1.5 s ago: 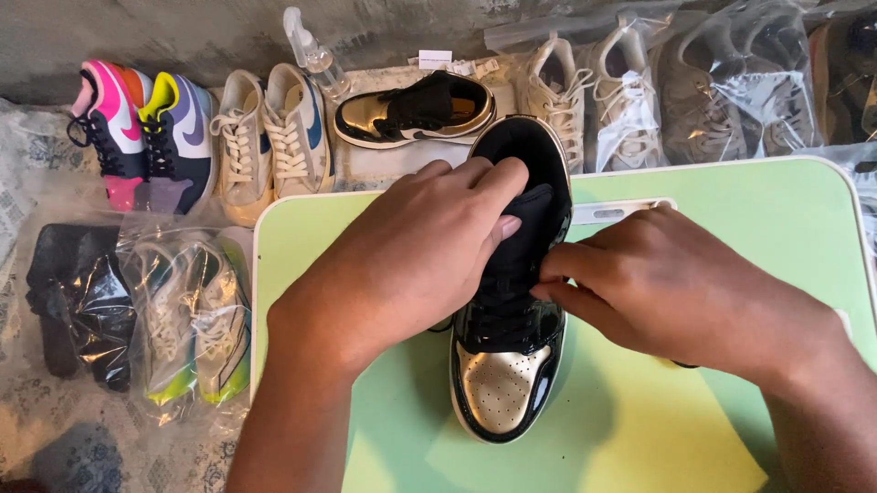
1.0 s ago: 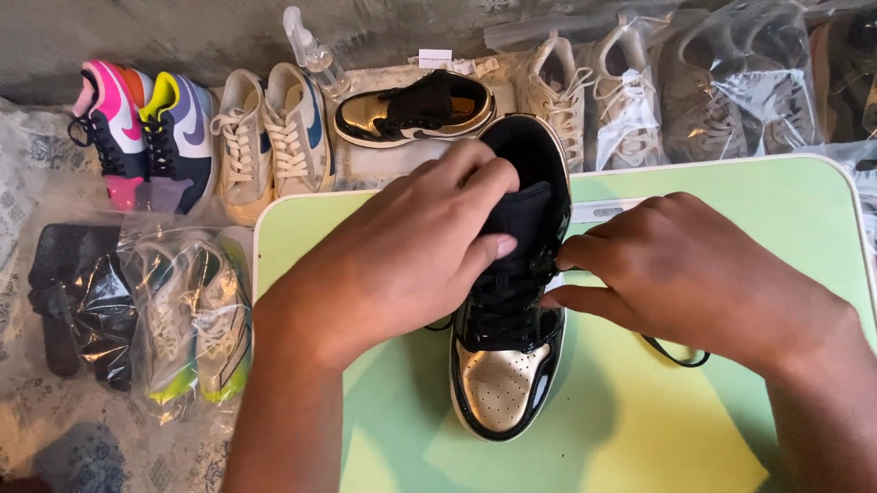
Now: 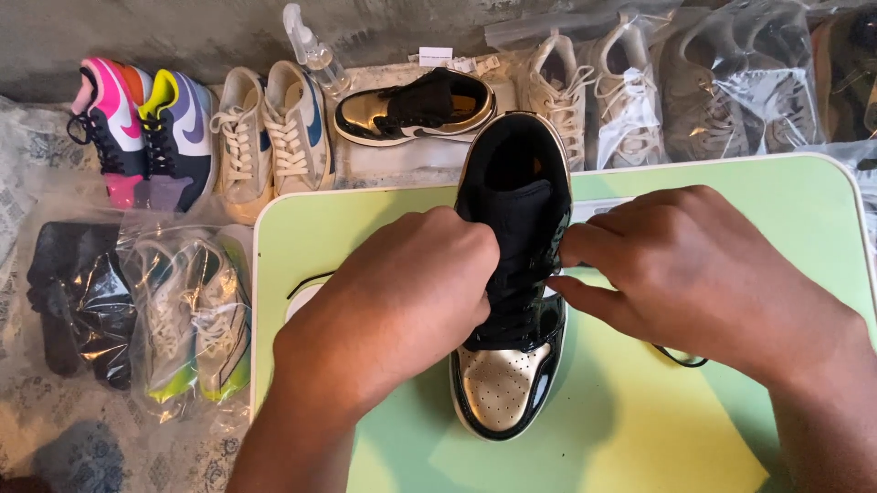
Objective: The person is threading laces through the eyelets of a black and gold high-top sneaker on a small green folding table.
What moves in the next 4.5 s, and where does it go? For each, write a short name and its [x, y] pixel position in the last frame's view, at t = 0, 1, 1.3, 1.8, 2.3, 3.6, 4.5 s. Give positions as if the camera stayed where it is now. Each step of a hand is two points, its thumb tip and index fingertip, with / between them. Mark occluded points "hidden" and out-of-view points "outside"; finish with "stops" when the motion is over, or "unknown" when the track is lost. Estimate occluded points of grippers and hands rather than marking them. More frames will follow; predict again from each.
left hand: [439, 295]/[440, 297] [445, 297]/[433, 299] [453, 276]/[451, 294] [451, 278]/[446, 302] [458, 265]/[470, 270] [407, 287]/[464, 267] [403, 269]/[443, 275]
right hand: [562, 280]/[583, 263] [542, 259]/[552, 263] [560, 269]/[554, 269] [559, 281]/[550, 286] [549, 262]/[573, 271] [541, 262]/[571, 267] [558, 277]/[585, 272]

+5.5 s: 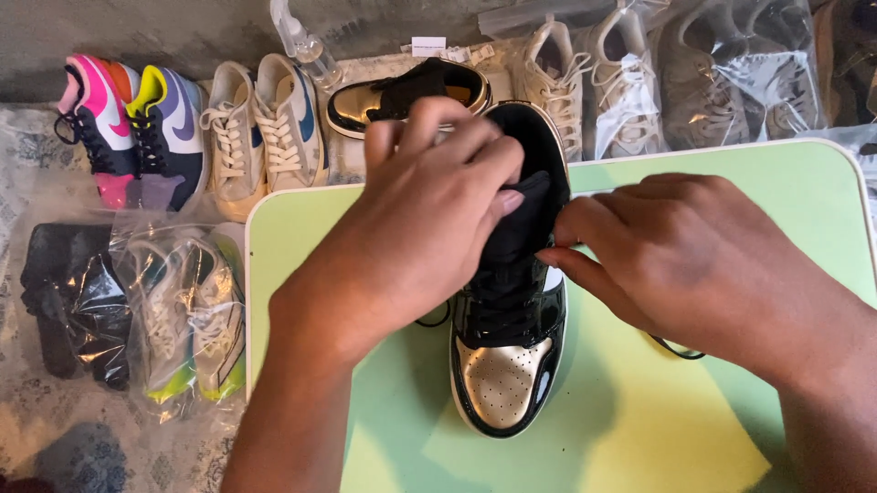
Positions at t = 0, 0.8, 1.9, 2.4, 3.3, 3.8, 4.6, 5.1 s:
black and gold sneaker: [510, 270] [508, 272] [509, 275] [509, 277] [521, 297] [524, 288] stops
black shoelace: [506, 289] [507, 293] [507, 293] [507, 293] [566, 267] [612, 275] [598, 301] [561, 348]
left hand: [515, 206]/[503, 196] [525, 251]/[491, 217] [501, 241]/[489, 241] [499, 241]/[503, 234] [566, 254]/[554, 225] [595, 288]/[571, 291] [578, 328]/[541, 337] outside/[470, 482]
right hand: [546, 258]/[577, 239] [544, 222]/[539, 193] [531, 228]/[532, 192] [534, 230]/[532, 181] [616, 242]/[610, 221] [628, 260]/[620, 244] [611, 297]/[604, 269] [613, 285]/[603, 256]

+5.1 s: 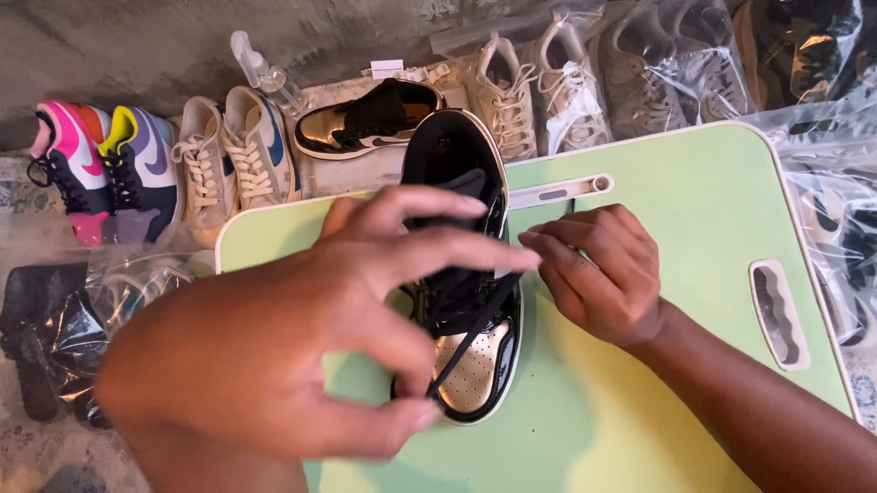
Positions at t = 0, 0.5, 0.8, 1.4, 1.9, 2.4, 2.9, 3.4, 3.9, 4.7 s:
black shoelace: [486, 312] [539, 256] [536, 263] [524, 322] [575, 326] [541, 301] [528, 295] [527, 289] [510, 303] [451, 276]
left hand: [435, 424]/[398, 427] [534, 261]/[517, 259] [534, 289]/[501, 309] [529, 332]/[488, 351] [464, 231]/[452, 265] [449, 253]/[450, 294] [443, 256]/[449, 295] [456, 254]/[447, 284] [466, 270]/[447, 264] [346, 281]/[356, 295]
right hand: [540, 257]/[531, 233] [553, 262]/[550, 241] [542, 251]/[540, 238] [542, 237]/[528, 223] [539, 237]/[535, 223] [515, 262]/[512, 246] [500, 263]/[502, 241] [496, 266]/[502, 258] [480, 271]/[481, 221] [479, 273]/[479, 228]

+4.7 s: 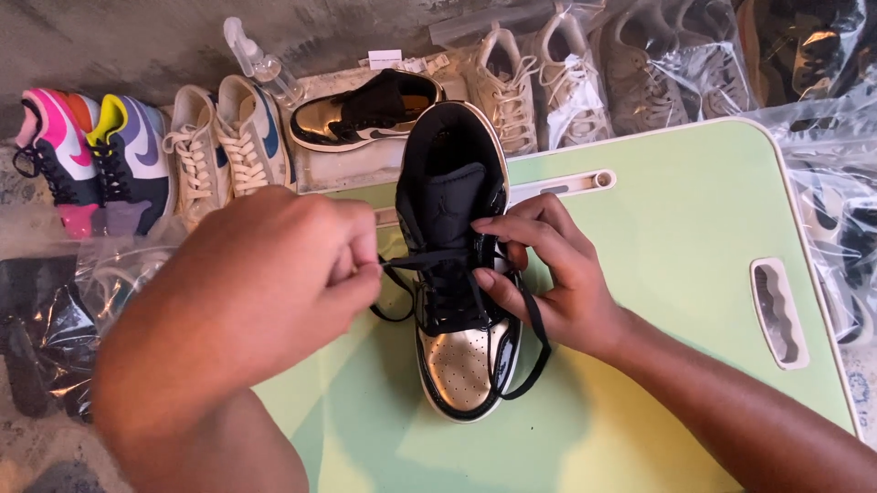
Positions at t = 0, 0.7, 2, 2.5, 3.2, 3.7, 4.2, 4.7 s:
black shoelace: [452, 274] [445, 273] [467, 277] [437, 260] [473, 280] [481, 278] [447, 274] [481, 278]
left hand: [344, 279]/[355, 293] [336, 267]/[328, 234] [408, 259]/[415, 259] [338, 263]/[322, 296] [441, 247]/[444, 258] [432, 245]/[450, 254] [356, 304]/[333, 311] [443, 249]/[443, 266]
right hand: [481, 271]/[481, 225] [484, 279]/[481, 228] [510, 278]/[512, 281] [508, 276]/[516, 280] [520, 268]/[516, 266] stops

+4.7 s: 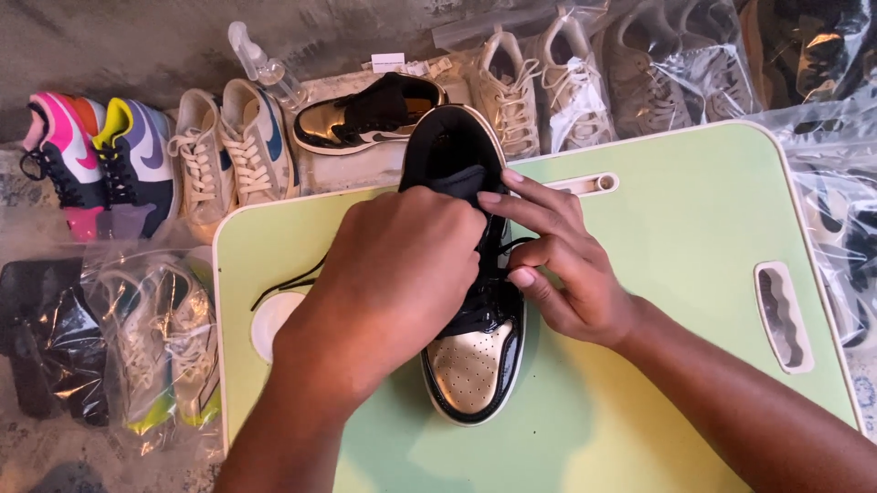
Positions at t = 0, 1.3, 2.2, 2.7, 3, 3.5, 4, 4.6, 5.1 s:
black shoelace: [484, 281] [482, 285] [478, 280] [453, 278] [455, 278] [483, 278] [490, 283] [490, 285] [331, 256]
left hand: [445, 252]/[445, 269] [460, 259]/[448, 262] [427, 276]/[423, 276] [394, 292]/[378, 300] [396, 286]/[384, 299] [450, 253]/[457, 257] [446, 255]/[463, 269] [434, 266]/[453, 278] [462, 254]/[467, 253]
right hand: [520, 272]/[518, 272] [522, 269]/[515, 270] [519, 263]/[506, 260] [507, 255]/[503, 243] [507, 252]/[511, 239] [504, 250]/[510, 236] [503, 249]/[506, 239] [509, 248]/[505, 238] [517, 254]/[506, 237]

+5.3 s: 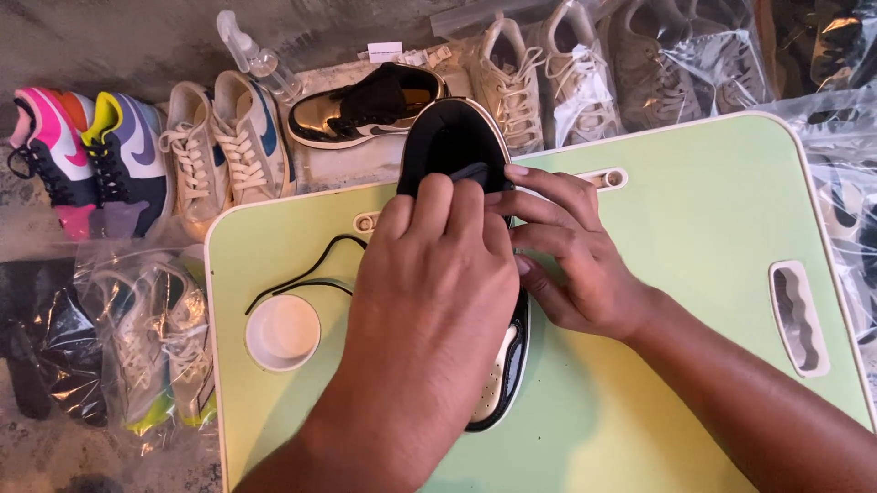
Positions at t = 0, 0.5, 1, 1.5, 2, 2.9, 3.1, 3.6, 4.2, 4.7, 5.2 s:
black shoelace: [323, 259] [378, 274] [465, 299] [459, 301] [476, 289] [516, 255] [513, 276] [510, 286] [489, 284] [477, 280] [468, 282]
left hand: [466, 260]/[478, 250] [552, 274]/[547, 231] [436, 246]/[394, 233] [434, 268]/[397, 282] [440, 249]/[397, 221] [453, 237]/[419, 211] [453, 241]/[409, 179] [440, 280]/[393, 269] [429, 270]/[407, 275] [415, 274]/[396, 298] [414, 297]/[379, 301]
right hand: [521, 255]/[511, 243] [518, 288]/[568, 224] [494, 285]/[477, 267] [493, 281]/[476, 280] [538, 245]/[555, 273] [710, 153]/[704, 231] [554, 283]/[589, 296] [712, 364]/[611, 367] [413, 170]/[425, 159] [416, 190]/[432, 184] [449, 191]/[446, 196]

